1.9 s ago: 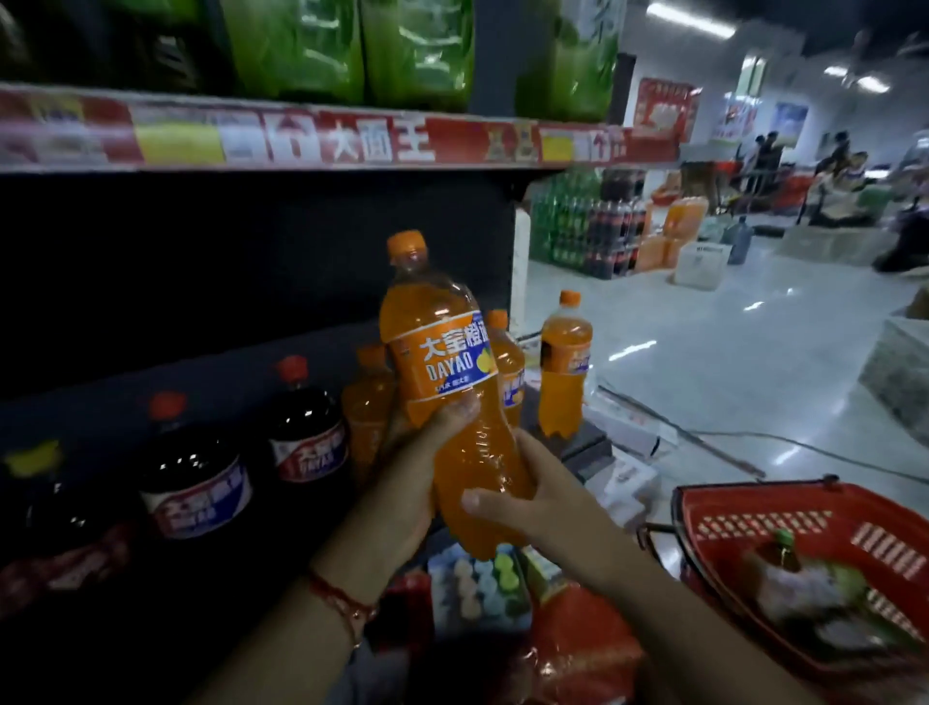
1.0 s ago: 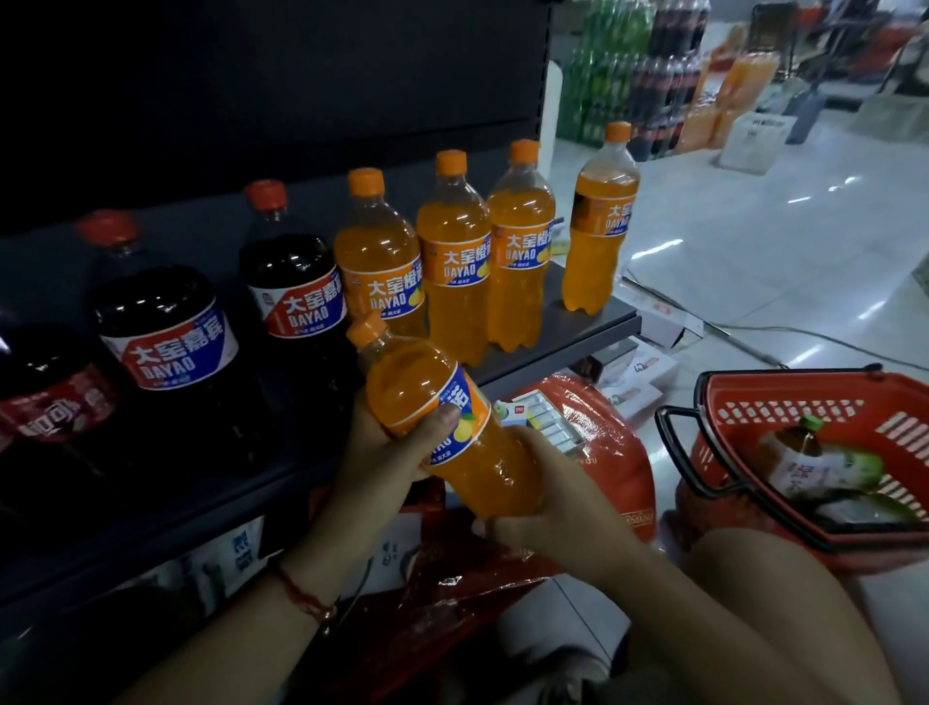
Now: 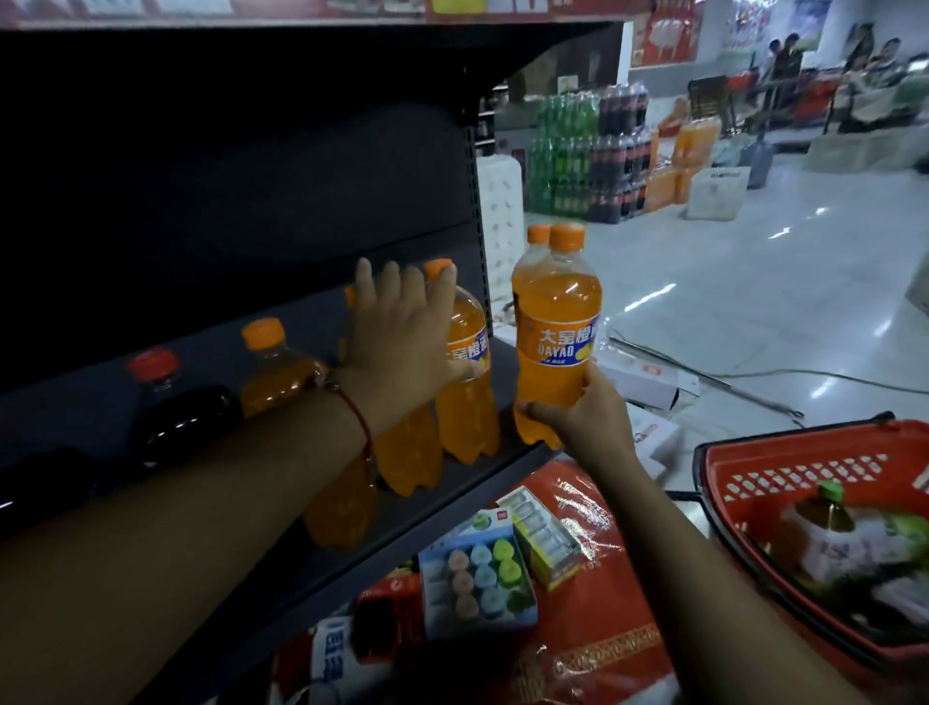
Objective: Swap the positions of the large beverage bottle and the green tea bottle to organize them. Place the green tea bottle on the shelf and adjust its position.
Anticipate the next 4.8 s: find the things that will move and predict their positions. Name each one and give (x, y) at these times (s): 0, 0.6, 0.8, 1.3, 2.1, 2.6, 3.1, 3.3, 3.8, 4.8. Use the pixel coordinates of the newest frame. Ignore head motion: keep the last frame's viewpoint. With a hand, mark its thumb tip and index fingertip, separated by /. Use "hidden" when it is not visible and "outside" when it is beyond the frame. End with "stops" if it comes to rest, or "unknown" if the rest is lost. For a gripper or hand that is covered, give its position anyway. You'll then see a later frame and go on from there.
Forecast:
orange soda bottle: (555, 342) (511, 339) (507, 338) (515, 352) stops
left hand: (485, 369)/(447, 262) (460, 373)/(445, 288) (458, 370)/(444, 282) (446, 498)/(421, 417) (452, 94)/(399, 143) unknown
right hand: (517, 405)/(555, 365) (494, 398)/(538, 356) (494, 406)/(540, 357) (500, 500)/(497, 425) (542, 74)/(516, 49) unknown

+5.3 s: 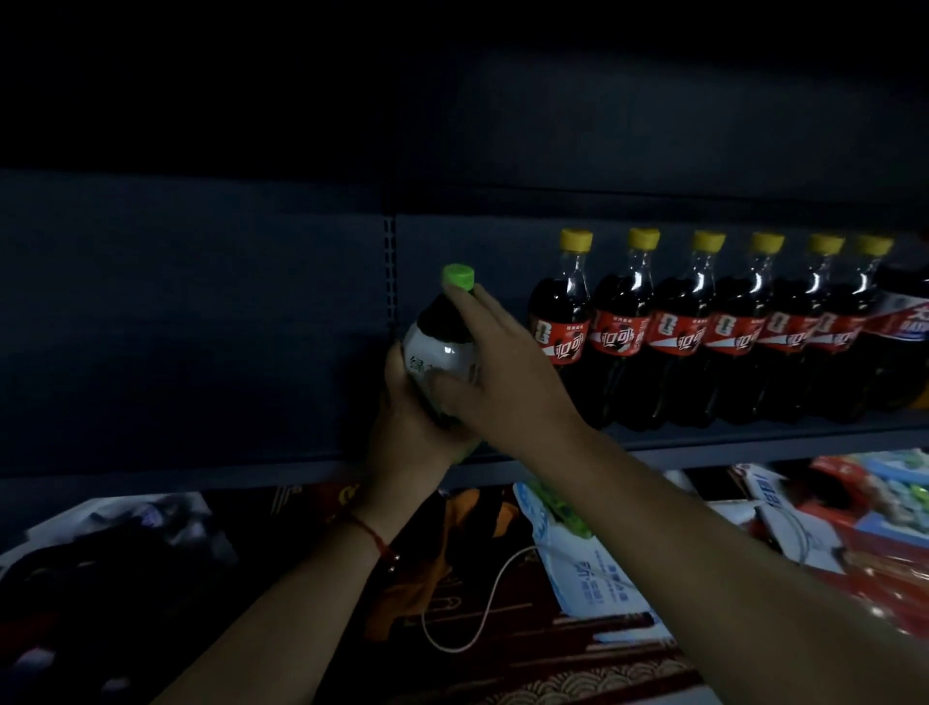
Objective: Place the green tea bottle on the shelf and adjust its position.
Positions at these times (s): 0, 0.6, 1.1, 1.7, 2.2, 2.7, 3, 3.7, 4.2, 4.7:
large green tea bottle: (447, 360) (627, 437) hidden hidden hidden outside outside outside outside outside

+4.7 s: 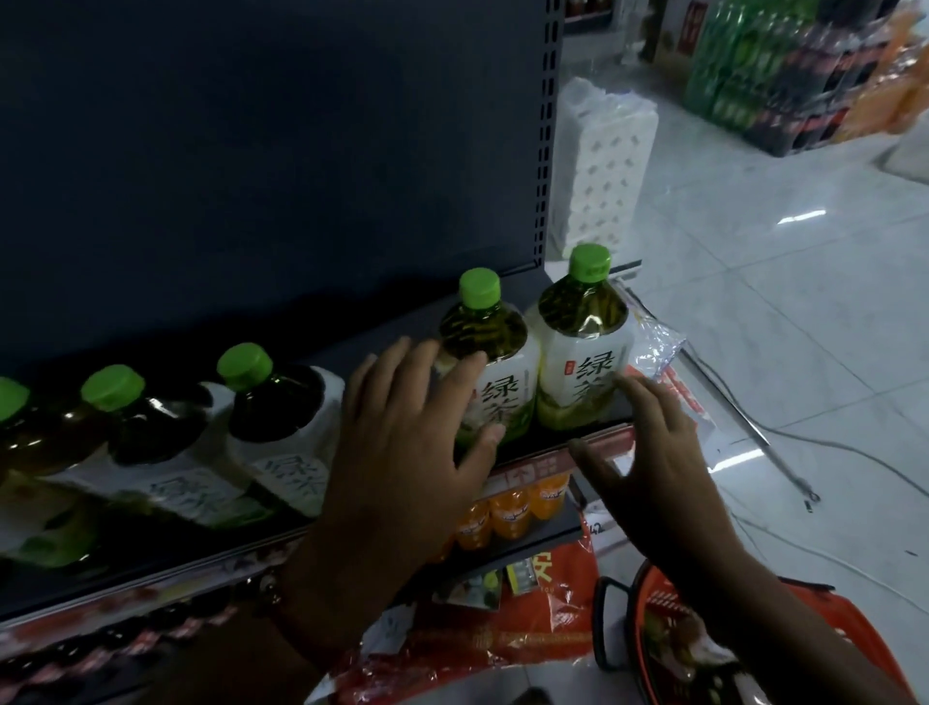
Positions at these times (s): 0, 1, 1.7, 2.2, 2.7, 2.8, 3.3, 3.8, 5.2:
left hand: (491, 421)/(468, 350) outside outside outside outside outside outside outside outside
right hand: (567, 454)/(608, 379) outside outside outside outside outside outside outside outside

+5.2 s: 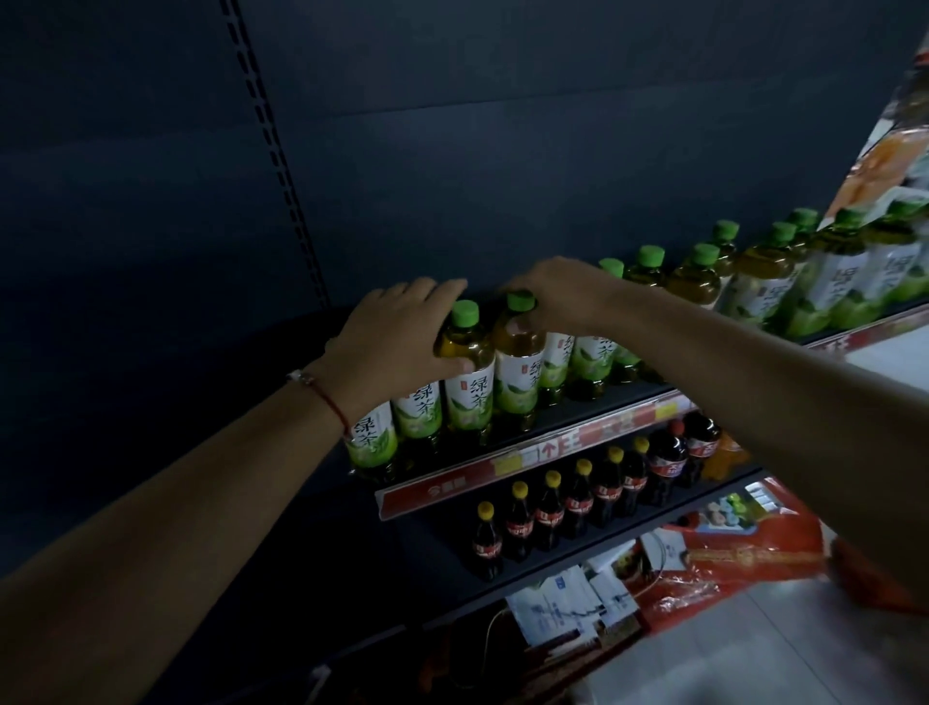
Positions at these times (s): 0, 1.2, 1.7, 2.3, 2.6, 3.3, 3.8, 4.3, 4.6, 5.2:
small green tea bottle: (556, 356) (567, 351) (586, 337) stops
small green tea bottle: (594, 349) (594, 349) (606, 336) (615, 307) stops
small green tea bottle: (636, 320) (636, 320) (636, 320) (636, 320) (636, 320) (729, 284) (730, 311) stops
small green tea bottle: (691, 291) (691, 291) (691, 291) (718, 294) (724, 298) (724, 298) (711, 294) (701, 307) stops
small green tea bottle: (721, 259) (721, 259) (721, 259) (721, 259) (721, 259) (721, 259) (721, 259) (736, 270) (704, 289) (725, 300)
left hand: (475, 363)/(462, 271) (543, 353)/(519, 272) (592, 332)/(571, 260) (648, 318)/(627, 259) (642, 322)/(621, 260) (649, 313)/(617, 249) (666, 321)/(658, 249) (711, 304)/(693, 235) (711, 301)/(703, 245) (709, 302)/(700, 247)
right hand: (509, 329)/(496, 297) (555, 313)/(560, 299) (615, 292)/(598, 267) (697, 296)/(680, 233) (683, 262)/(669, 213) (668, 280)/(637, 253) (712, 270)/(695, 231) (744, 207)/(729, 196) (716, 246)/(697, 237) (735, 256)/(708, 235)

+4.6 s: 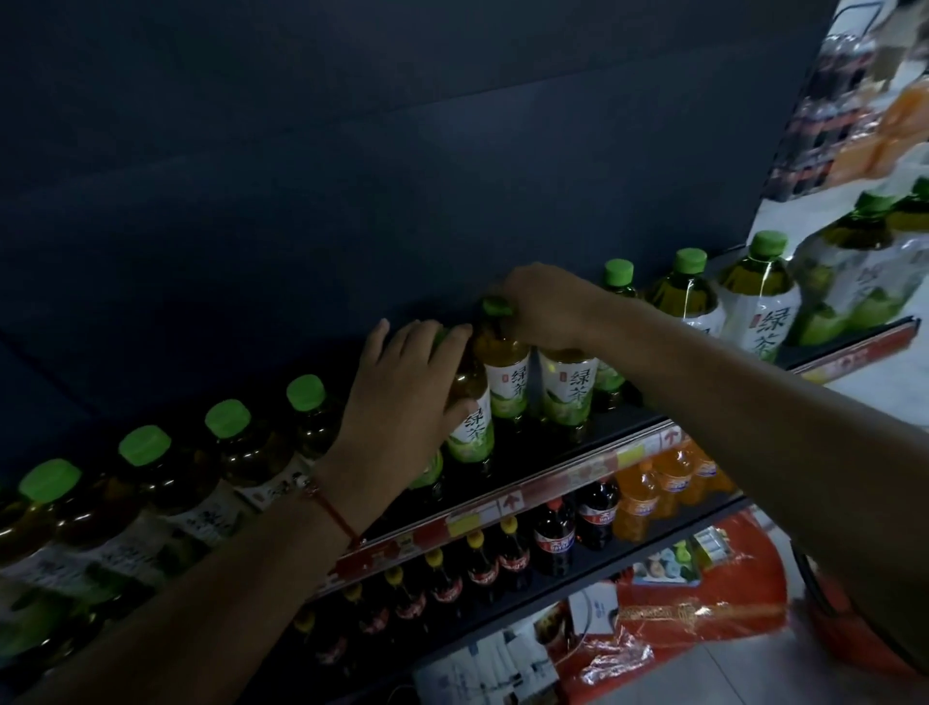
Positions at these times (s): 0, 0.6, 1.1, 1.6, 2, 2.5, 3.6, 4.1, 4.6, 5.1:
large green tea bottle: (839, 276) (839, 276) (839, 276) (839, 276) (839, 276) (839, 276) (839, 276) (814, 289) (760, 311) (751, 305)
small green tea bottle: (504, 371) (516, 391) (526, 392) stops
small green tea bottle: (568, 378) (568, 378) (567, 367) (577, 362) stops
small green tea bottle: (613, 334) (613, 334) (613, 334) (612, 337) (631, 346) stops
left hand: (471, 407)/(457, 331) (471, 407)/(455, 333) (549, 344)/(528, 281) (581, 345)/(561, 262) (596, 364)/(570, 275) (720, 293)/(675, 213) (785, 331)/(792, 241) (757, 321)/(782, 238) (733, 335)/(750, 264) (836, 292)/(834, 230)
right hand: (492, 324)/(482, 307) (498, 345)/(482, 309) (579, 334)/(578, 319) (608, 284)/(611, 262) (617, 304)/(593, 274) (744, 247)/(735, 201) (803, 250)/(799, 207) (853, 224)/(846, 196) (826, 237)/(821, 206) outside

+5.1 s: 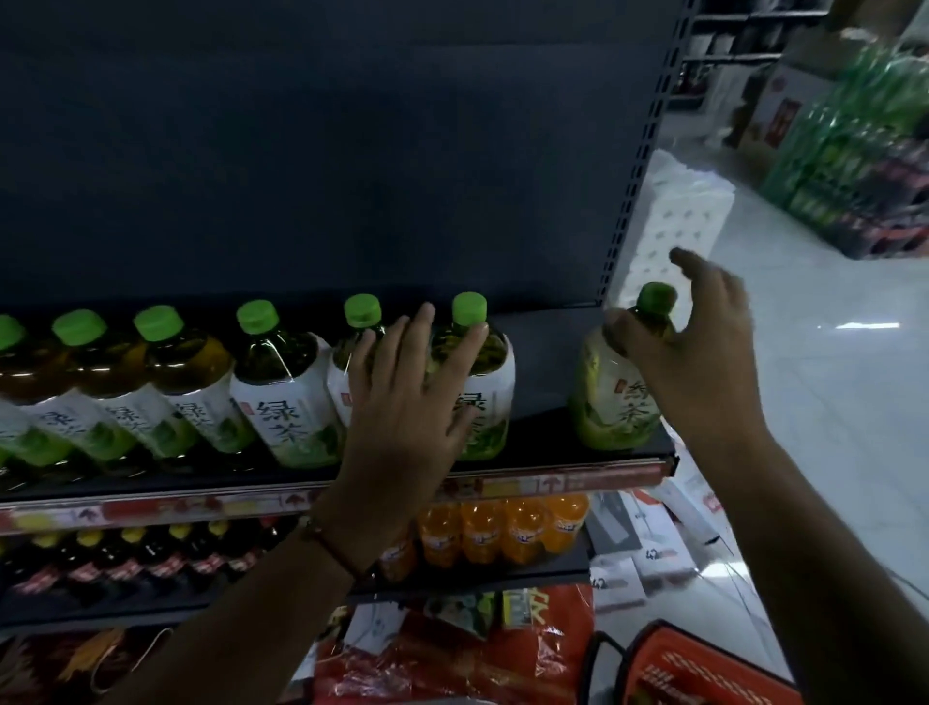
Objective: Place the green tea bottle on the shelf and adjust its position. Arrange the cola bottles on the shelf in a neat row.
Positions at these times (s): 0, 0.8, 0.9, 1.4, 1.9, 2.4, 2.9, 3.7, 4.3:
orange soda bottle: (565, 523) (565, 523) (565, 523) (565, 523) (565, 523) (565, 523) (568, 515) (549, 545) (549, 545)
large green tea bottle: (621, 378) (554, 368) (549, 369) (556, 367) (580, 363) (580, 363) (580, 363) (580, 363) hidden
left hand: (464, 400)/(464, 323) (473, 404)/(469, 330) (475, 403)/(470, 329) (483, 439)/(478, 368) (479, 645)/(492, 571) (542, 537)/(548, 480) (536, 542)/(546, 493) (363, 606)/(343, 564) (400, 606)/(380, 561)
right hand: (617, 313)/(667, 255) (540, 348)/(579, 297) (534, 349)/(576, 297) (542, 382)/(595, 316) (529, 632)/(538, 565) (545, 547)/(589, 516) (545, 560)/(572, 536) (377, 544)/(396, 495) (378, 523)/(391, 501)

